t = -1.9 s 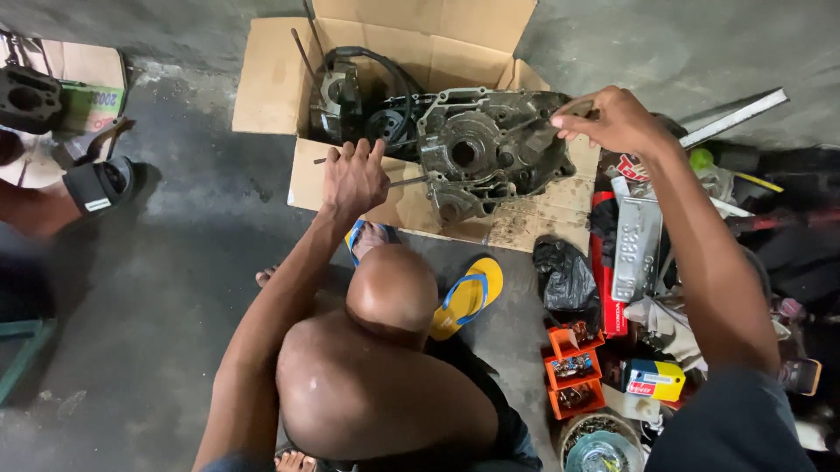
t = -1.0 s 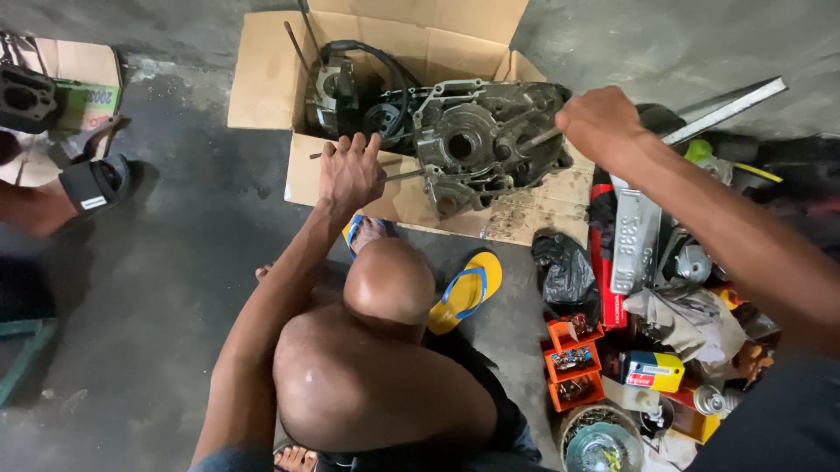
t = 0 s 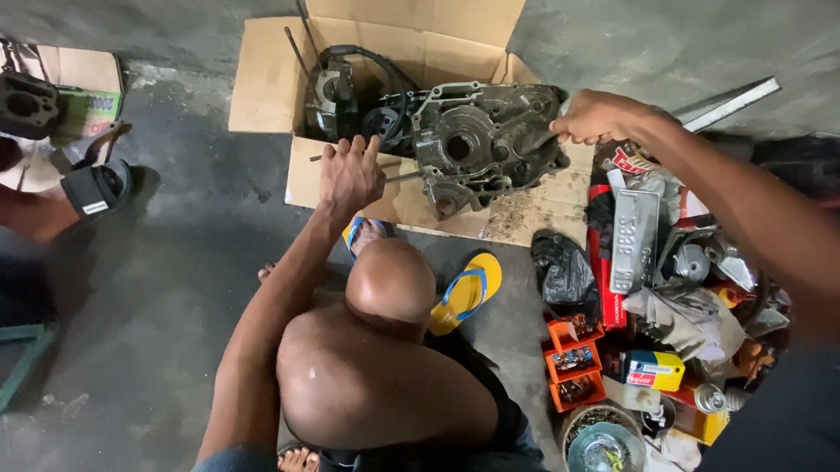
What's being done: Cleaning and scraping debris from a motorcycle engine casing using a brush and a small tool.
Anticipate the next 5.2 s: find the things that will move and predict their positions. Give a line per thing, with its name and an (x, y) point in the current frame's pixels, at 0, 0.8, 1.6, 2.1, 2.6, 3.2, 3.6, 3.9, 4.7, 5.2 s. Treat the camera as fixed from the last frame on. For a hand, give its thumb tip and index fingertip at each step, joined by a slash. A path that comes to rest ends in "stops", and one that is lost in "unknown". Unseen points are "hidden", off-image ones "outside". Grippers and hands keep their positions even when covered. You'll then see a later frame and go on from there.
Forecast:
flat paintbrush with metal ferrule: (542, 139) (540, 134) (515, 124) (503, 130) (502, 139) (513, 132) (533, 130) (566, 108) (542, 92) (485, 90)
right hand: (557, 129)/(567, 143) (561, 134)/(592, 124) (530, 142)/(552, 142) (503, 147)/(535, 140) (498, 153)/(515, 154) (537, 110)/(536, 130) (557, 110)/(557, 122) (560, 104)/(560, 113) (545, 74)/(544, 91) (477, 96)/(501, 107)

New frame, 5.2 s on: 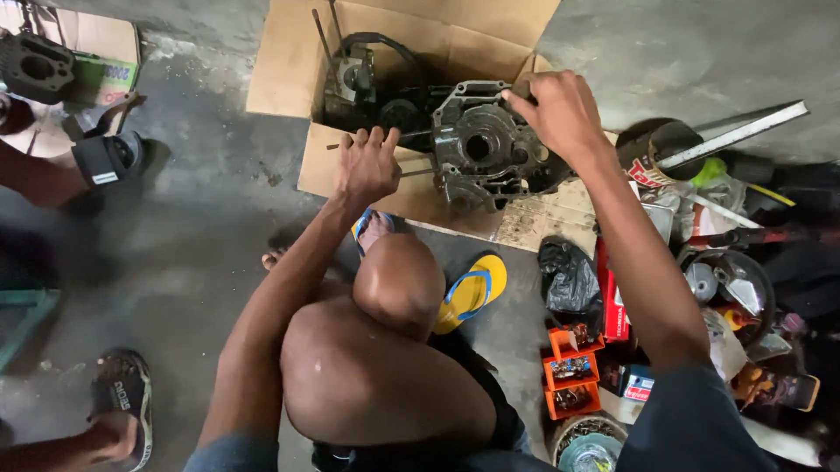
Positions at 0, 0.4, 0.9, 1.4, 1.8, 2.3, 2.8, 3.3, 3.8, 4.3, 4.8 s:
flat paintbrush with metal ferrule: (516, 92) (498, 94) (474, 84) (493, 90) (480, 76) (573, 65) (632, 86) (603, 124) (589, 166) (526, 214) (503, 222)
right hand: (506, 97)/(530, 111) (483, 101)/(490, 99) (472, 65)/(478, 89) (487, 70)/(494, 98) (493, 51)/(489, 65) (597, 37)/(594, 49) (655, 62)/(650, 74) (610, 142)/(600, 123) (603, 203)/(604, 195) (527, 235)/(532, 230) (501, 245)/(509, 240)

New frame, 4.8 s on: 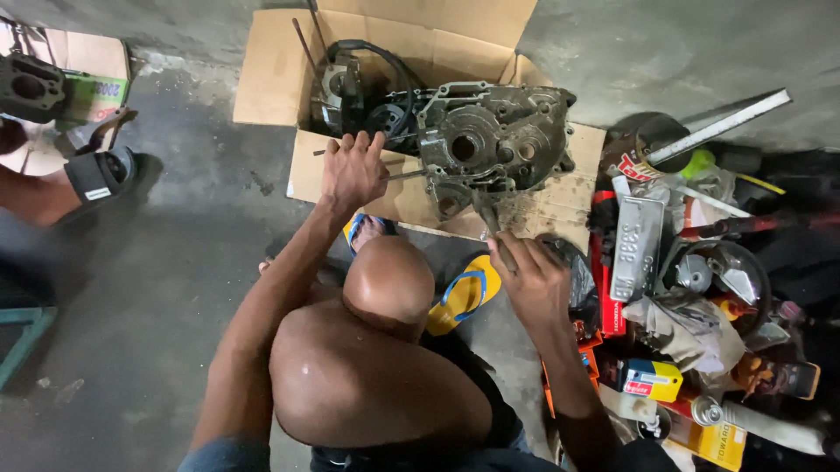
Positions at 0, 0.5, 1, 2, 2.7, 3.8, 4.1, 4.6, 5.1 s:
flat paintbrush with metal ferrule: (491, 220) (521, 214) (552, 196) (466, 179) (522, 203) (605, 141) (603, 99) (601, 77) (606, 60)
right hand: (490, 243)/(497, 237) (531, 220)/(537, 221) (552, 210)/(558, 209) (486, 179)/(475, 181) (536, 202)/(530, 200) (640, 106)/(628, 126) (621, 55)/(620, 76) (618, 26)/(628, 51) (626, 0)/(641, 33)

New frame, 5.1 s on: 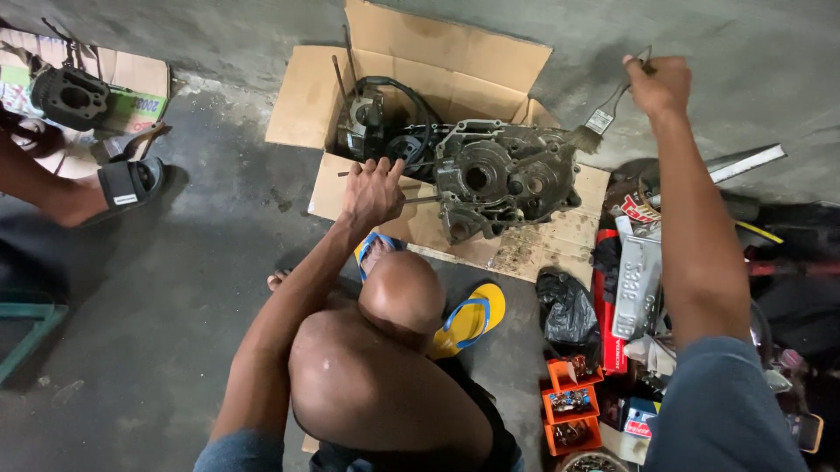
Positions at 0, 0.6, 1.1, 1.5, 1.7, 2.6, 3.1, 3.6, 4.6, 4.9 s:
flat paintbrush with metal ferrule: (610, 108) (577, 96) (505, 90) (452, 95) (421, 114) (468, 124) (473, 126) (483, 150) (485, 169) (468, 173)
right hand: (629, 57)/(643, 86) (560, 64)/(582, 63) (515, 103)/(523, 101) (465, 95)/(467, 98) (436, 108)/(443, 122) (471, 108)/(478, 109) (484, 115)/(485, 112) (502, 165)/(509, 150) (501, 181)/(516, 177) (479, 174)/(493, 171)

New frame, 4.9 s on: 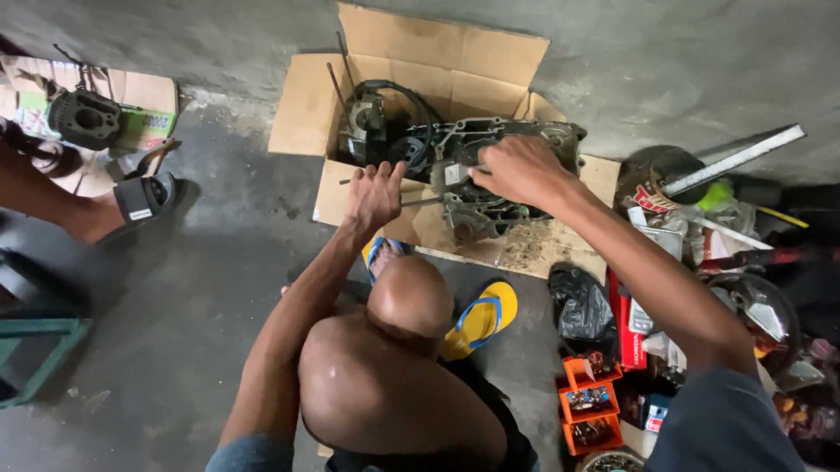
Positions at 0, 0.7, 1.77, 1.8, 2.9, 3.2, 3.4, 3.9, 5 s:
flat paintbrush with metal ferrule: (465, 173) (494, 165) (494, 172) (491, 172) (475, 154) (479, 152) (492, 155) (507, 157) (467, 166)
left hand: (397, 189)/(400, 167) (387, 196)/(383, 159) (399, 192)/(389, 170) stops
right hand: (476, 173)/(491, 170) (505, 169)/(532, 172) (500, 174)/(515, 168) (497, 175)/(512, 167) (485, 164)/(501, 164) (489, 154)/(502, 148) (501, 159)/(515, 152) (521, 161)/(545, 169) (483, 162)/(502, 164)

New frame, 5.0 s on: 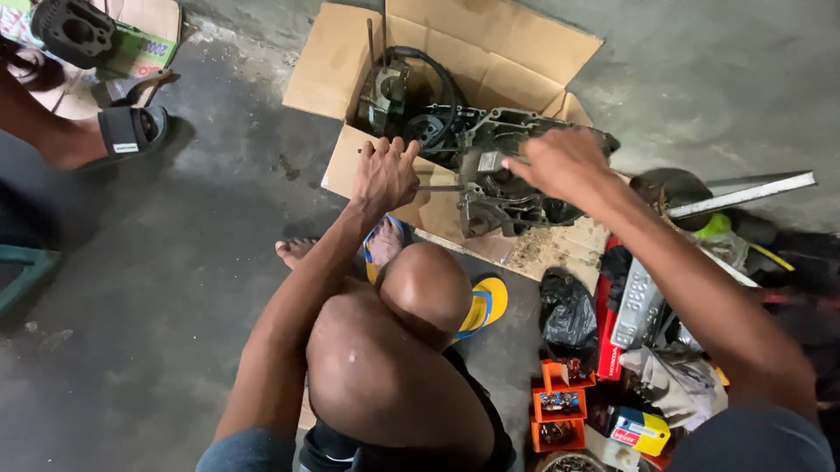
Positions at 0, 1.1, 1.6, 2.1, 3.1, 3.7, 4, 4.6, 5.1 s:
flat paintbrush with metal ferrule: (497, 163) (588, 175) (506, 161) (524, 185) (512, 170) (577, 173) (572, 196) (585, 188) (576, 155)
right hand: (516, 162)/(533, 167) (596, 176)/(640, 187) (517, 174)/(538, 177) (538, 187)/(548, 175) (524, 174)/(538, 176) (593, 181)/(616, 183) (582, 206)/(597, 202) (602, 201)/(619, 192) (599, 171)/(623, 180)

